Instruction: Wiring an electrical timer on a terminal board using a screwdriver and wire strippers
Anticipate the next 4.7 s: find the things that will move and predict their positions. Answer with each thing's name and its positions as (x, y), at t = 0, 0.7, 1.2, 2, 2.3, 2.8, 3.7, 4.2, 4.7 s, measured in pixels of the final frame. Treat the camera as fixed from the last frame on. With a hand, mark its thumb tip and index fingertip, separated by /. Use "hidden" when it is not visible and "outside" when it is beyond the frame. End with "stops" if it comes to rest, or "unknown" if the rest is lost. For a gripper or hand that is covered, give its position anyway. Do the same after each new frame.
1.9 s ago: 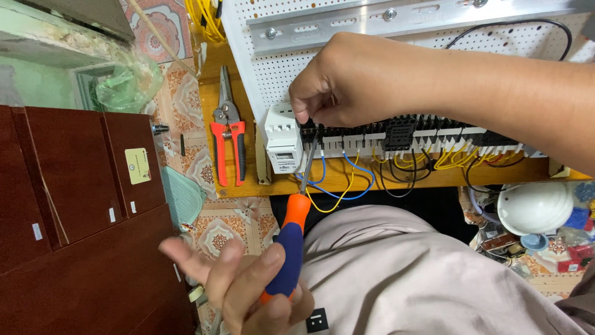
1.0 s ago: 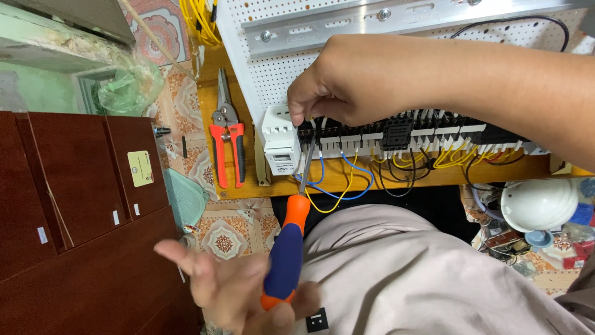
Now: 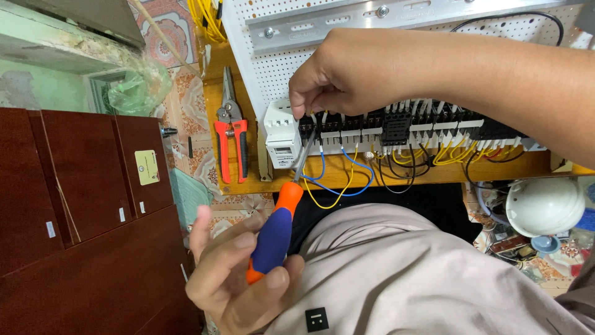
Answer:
orange and blue screwdriver: (288, 200) (290, 201) (287, 201) (235, 246) (283, 231) (298, 210) (310, 208) (319, 202) (327, 205)
left hand: (294, 255)/(280, 274) (287, 250)/(285, 274) (292, 269)/(250, 285) (186, 273)/(189, 305) (280, 289)/(246, 278) (304, 265)/(286, 298) (316, 273)/(296, 270) (338, 258)/(324, 291) (339, 281)/(359, 294)
right hand: (314, 107)/(299, 117) (316, 107)/(300, 116) (315, 107)/(300, 118) (313, 107)/(297, 115) (310, 109)/(297, 115) (311, 112)/(299, 116) (340, 100)/(308, 108) (337, 99)/(314, 106) (330, 110)/(314, 104)

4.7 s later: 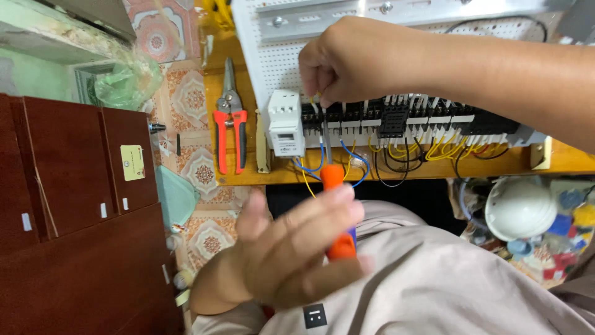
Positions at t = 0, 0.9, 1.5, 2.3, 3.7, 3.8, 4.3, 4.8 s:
orange and blue screwdriver: (333, 181) (287, 295) (404, 253) (362, 218) (361, 203) (360, 203) (359, 198) (363, 202)
left hand: (343, 253)/(364, 259) (307, 302)/(304, 305) (381, 251)/(385, 233) (358, 216)/(367, 205) (369, 213)/(371, 199) (369, 211)/(372, 197) (368, 205)/(372, 193) (369, 208)/(372, 202)
right hand: (331, 102)/(315, 96) (428, 246)/(426, 242) (415, 264)/(409, 249) (383, 231)/(368, 224) (415, 183)/(396, 172) (416, 183)/(398, 173) (403, 207)/(395, 196) outside

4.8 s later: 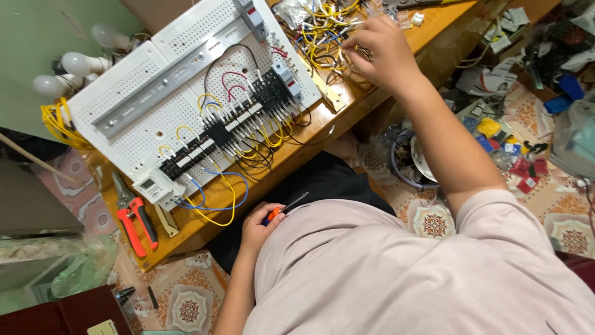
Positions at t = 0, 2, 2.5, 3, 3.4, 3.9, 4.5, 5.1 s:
orange and blue screwdriver: (276, 213) (275, 212) (276, 211) (255, 239) (248, 246) (252, 231) (256, 231) (260, 229)
short yellow wire with white ends: hidden hidden hidden hidden (260, 216) (268, 215) (266, 216) (268, 206)
left hand: (283, 215)/(283, 208) (284, 213)/(283, 202) (285, 212)/(284, 201) (273, 249)/(270, 229) (264, 227)/(257, 218) (264, 220)/(264, 218) (269, 218)/(269, 218) (273, 219)/(272, 221)
right hand: (345, 50)/(343, 48) (314, 17)/(306, 13) unknown

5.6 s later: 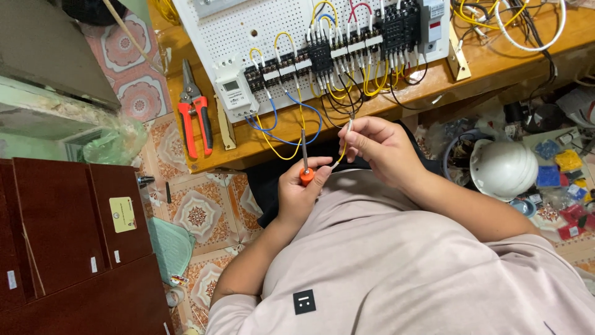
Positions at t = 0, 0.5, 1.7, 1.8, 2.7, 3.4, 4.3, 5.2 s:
orange and blue screwdriver: (307, 174) (291, 165) (262, 104) (265, 100) (279, 91) (291, 79) (278, 80) (278, 80)
short yellow wire with white ends: (343, 152) (331, 128) (297, 99) stops
left hand: (328, 167)/(329, 161) (301, 176)/(277, 142) (269, 110)/(256, 112) (272, 107)/(260, 108) (281, 98)/(277, 94) (292, 93)/(286, 61) (284, 90)/(261, 93) (269, 95)/(265, 53)
right hand: (348, 134)/(344, 133) (328, 118)/(328, 114) (297, 104)/(300, 106) (297, 104)/(300, 107) (295, 103)/(301, 106) (295, 104)/(304, 111) stops

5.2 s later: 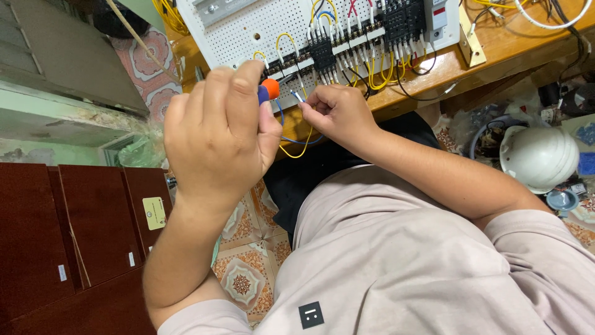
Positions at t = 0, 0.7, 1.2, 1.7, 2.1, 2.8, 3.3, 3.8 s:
orange and blue screwdriver: (270, 88) (283, 94) (276, 91) (276, 90) (275, 93) (282, 93) (287, 94) hidden
left hand: (262, 103)/(255, 63) (294, 100)/(275, 103) (287, 99)/(267, 103) (279, 122)/(282, 91) (304, 101)/(278, 99) (300, 96)/(279, 93) (300, 93)/(282, 70) (284, 110)/(286, 68)

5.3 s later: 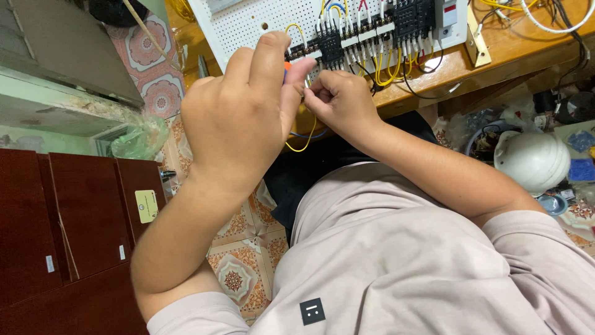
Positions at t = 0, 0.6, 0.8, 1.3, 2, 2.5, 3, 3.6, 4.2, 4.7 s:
orange and blue screwdriver: (287, 67) (288, 68) (288, 68) (290, 66) (293, 69) (295, 72) (299, 76) (293, 68) stops
left hand: (309, 60)/(280, 45) (306, 57)/(297, 27) (300, 71)/(286, 9) (295, 70)/(291, 30) (297, 92)/(298, 18) (300, 78)/(299, 18) (302, 88)/(308, 24) (300, 79)/(295, 13) (281, 98)/(290, 18) (299, 79)/(288, 62)

